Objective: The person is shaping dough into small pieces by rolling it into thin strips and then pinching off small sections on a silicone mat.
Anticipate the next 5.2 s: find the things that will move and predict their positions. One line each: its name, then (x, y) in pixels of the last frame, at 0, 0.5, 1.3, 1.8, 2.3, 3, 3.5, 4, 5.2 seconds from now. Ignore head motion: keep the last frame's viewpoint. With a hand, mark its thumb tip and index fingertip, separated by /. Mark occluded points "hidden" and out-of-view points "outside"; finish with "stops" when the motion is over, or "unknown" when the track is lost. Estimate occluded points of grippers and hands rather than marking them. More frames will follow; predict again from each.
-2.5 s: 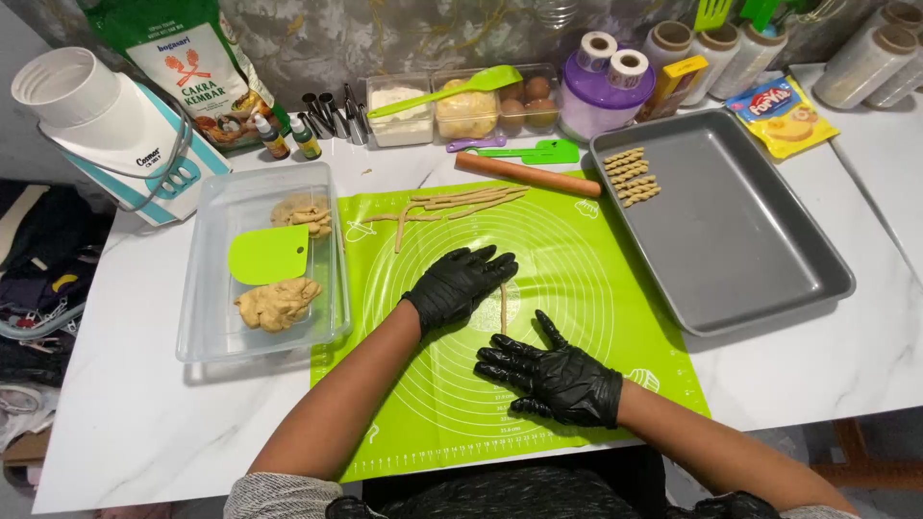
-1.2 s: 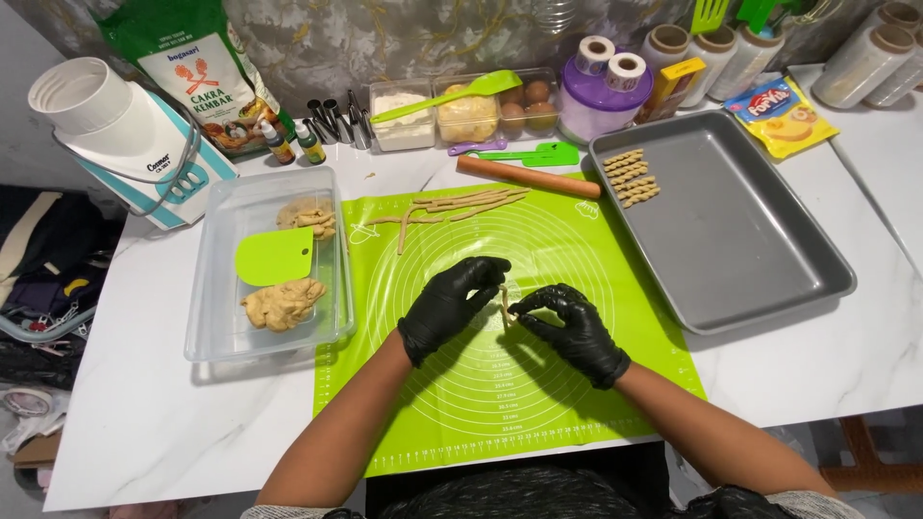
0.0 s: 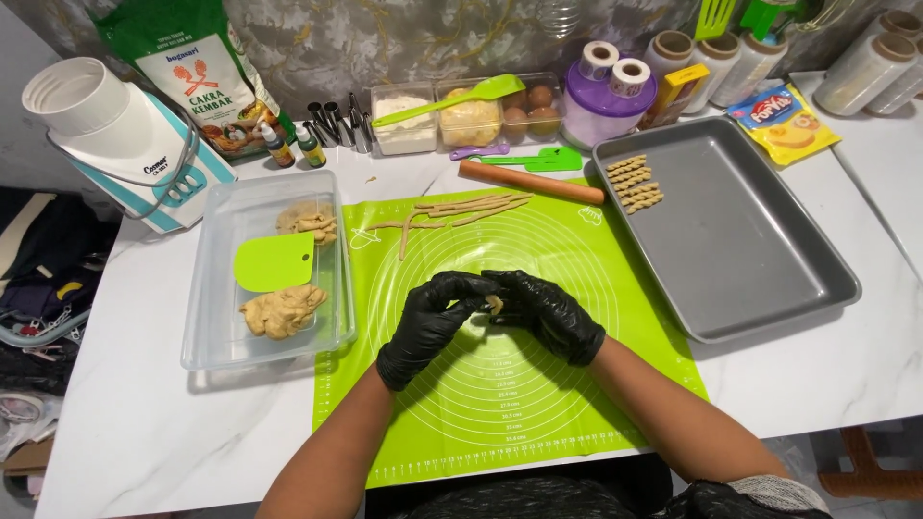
left hand: (486, 296)/(487, 281) (475, 285)/(472, 264) (481, 285)/(478, 271) (479, 286)/(486, 274) (483, 293)/(480, 273) (484, 295)/(480, 264) (483, 297)/(479, 276) stops
right hand: (509, 273)/(480, 275) (507, 286)/(499, 283) (501, 301)/(503, 276) stops

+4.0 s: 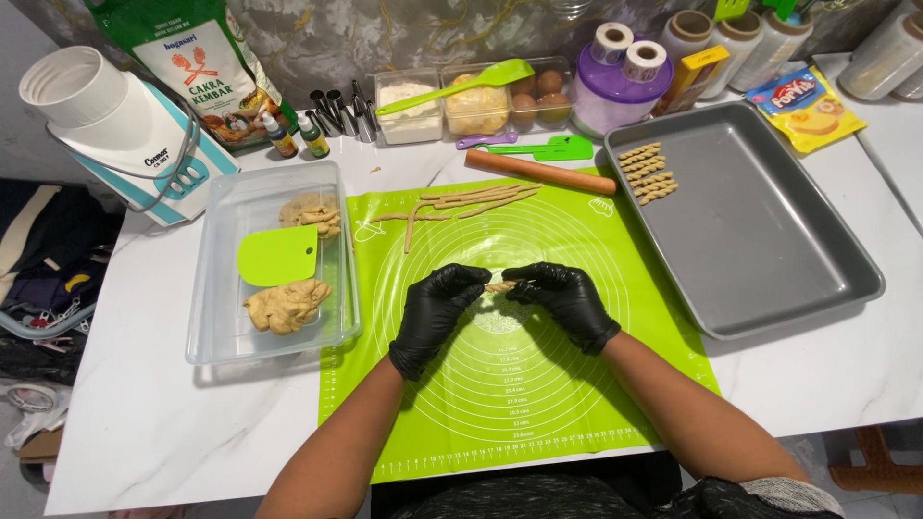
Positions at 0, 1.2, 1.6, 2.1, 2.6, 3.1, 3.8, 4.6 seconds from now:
dough strip: (499, 285) (499, 283) (507, 281) (500, 286) (506, 283) (524, 275) (672, 182) (657, 201)
right hand: (508, 290)/(508, 270) (511, 290)/(507, 270) (509, 289)/(508, 266) (510, 291)/(508, 275) (509, 290)/(510, 269) (526, 279)/(523, 259) (685, 181)/(685, 162) (671, 199)/(674, 183)

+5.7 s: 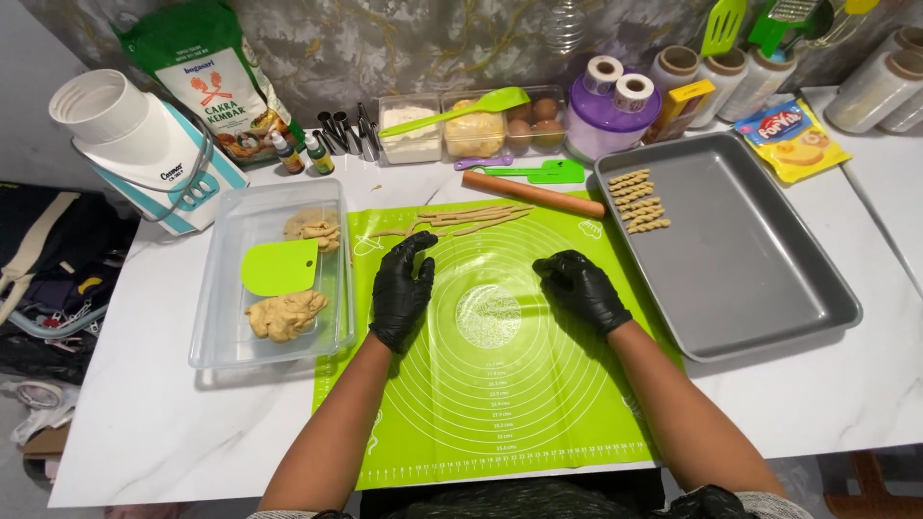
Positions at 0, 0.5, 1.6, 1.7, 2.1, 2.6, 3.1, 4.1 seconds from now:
dough strip: (414, 225) (409, 236) (529, 285) (533, 306) (504, 308) (505, 304) (498, 274) (499, 283)
left hand: (430, 261)/(434, 236) (407, 252)/(398, 223) (514, 277)/(527, 252) (503, 290)/(520, 260) (478, 320)/(489, 312) (505, 368)/(508, 319) (498, 312)/(498, 258) (506, 322)/(502, 265)
right hand: (543, 284)/(539, 267) (542, 284)/(538, 267) (523, 318)/(517, 260) (527, 325)/(512, 285) (528, 317)/(521, 308) (509, 364)/(506, 320) (497, 306)/(504, 261) (504, 313)/(506, 269)

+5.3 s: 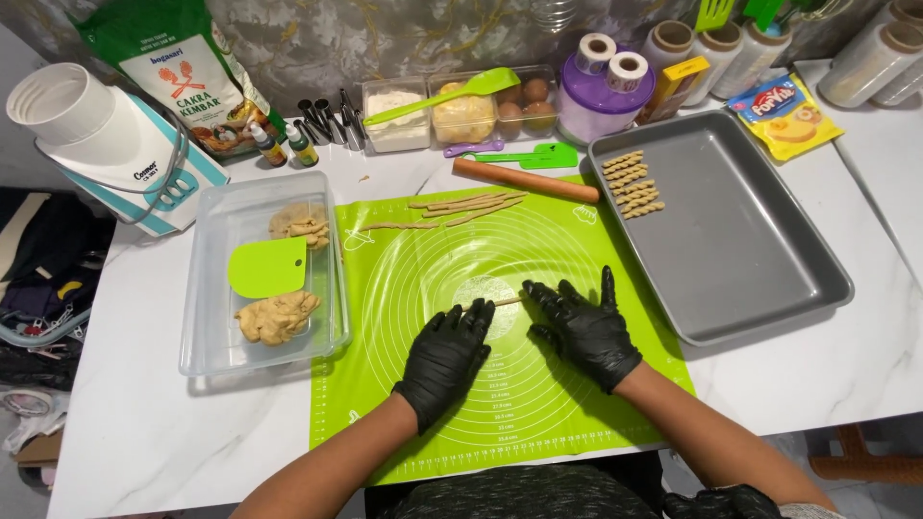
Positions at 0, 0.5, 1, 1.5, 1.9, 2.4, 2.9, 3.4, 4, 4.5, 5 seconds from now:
dough strip: (506, 301) (499, 296) (500, 303) (491, 327) (489, 324) (494, 307) (495, 301) (499, 294) (497, 294) (494, 300) (486, 284)
left hand: (486, 350)/(493, 306) (462, 335)/(466, 324) (492, 410)/(486, 350) (512, 423)/(516, 367) (458, 322)/(467, 291) (478, 291)/(521, 261) (474, 278)/(484, 264) (481, 279)/(482, 268) (488, 299)/(494, 277) (490, 293)/(494, 279) (472, 277)/(474, 264)
right hand: (532, 331)/(528, 291) (540, 266)/(542, 261) (527, 294)/(513, 256) (470, 296)/(448, 259) (509, 303)/(487, 266) (491, 390)/(463, 355) (534, 373)/(502, 360) (508, 343)/(500, 335) (489, 299)/(495, 286) (505, 274)/(476, 276) (500, 290)/(495, 274)

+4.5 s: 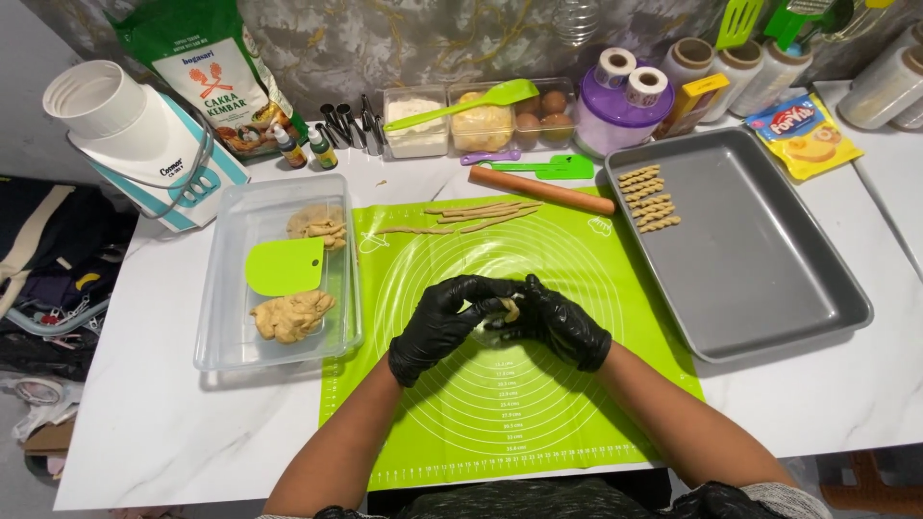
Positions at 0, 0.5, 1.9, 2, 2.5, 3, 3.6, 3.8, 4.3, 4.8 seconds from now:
dough strip: (509, 307) (500, 290) (504, 289) (512, 287) (507, 290) (509, 288) (509, 295) (554, 285) (665, 221) (660, 231)
left hand: (506, 300)/(510, 286) (488, 284)/(490, 271) (493, 296)/(494, 284) (494, 297)/(494, 284) (493, 297)/(494, 285) (488, 294)/(493, 284) (488, 299)/(496, 290) (500, 314)/(506, 282) (493, 313)/(501, 288) (497, 313)/(504, 291)
right hand: (521, 282)/(491, 283) (514, 298)/(509, 282) (520, 291)/(519, 273) (517, 292)/(518, 269) (520, 288)/(519, 271) (524, 286)/(524, 268) (522, 295)/(521, 277) (562, 285)/(555, 269) (682, 222)/(688, 204) (676, 233)/(677, 219)

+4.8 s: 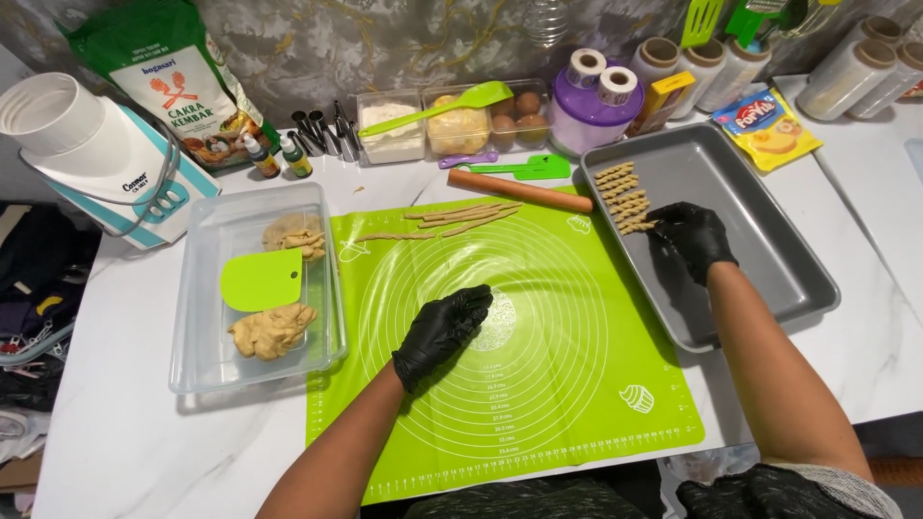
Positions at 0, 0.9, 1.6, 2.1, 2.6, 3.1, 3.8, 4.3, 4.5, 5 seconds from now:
dough strip: (480, 222) (475, 222) (464, 273) (498, 312) (505, 310) (493, 286) (495, 292) (501, 305) stops
left hand: (484, 316)/(489, 293) (476, 310)/(484, 290) (468, 298)/(460, 258) (468, 325)/(473, 309) (514, 371)/(508, 315) (502, 324)/(487, 269) (515, 349)/(489, 277) (522, 385)/(499, 304) (522, 382)/(495, 301) (504, 377)/(487, 306)
right hand: (653, 228)/(653, 214) (509, 214)/(514, 209) (473, 274)/(476, 262) (532, 311)/(527, 299) (508, 357)/(501, 320) (496, 311)/(493, 264) (500, 325)/(496, 279) (508, 354)/(505, 302) (506, 351)/(503, 299) (509, 343)/(507, 288)

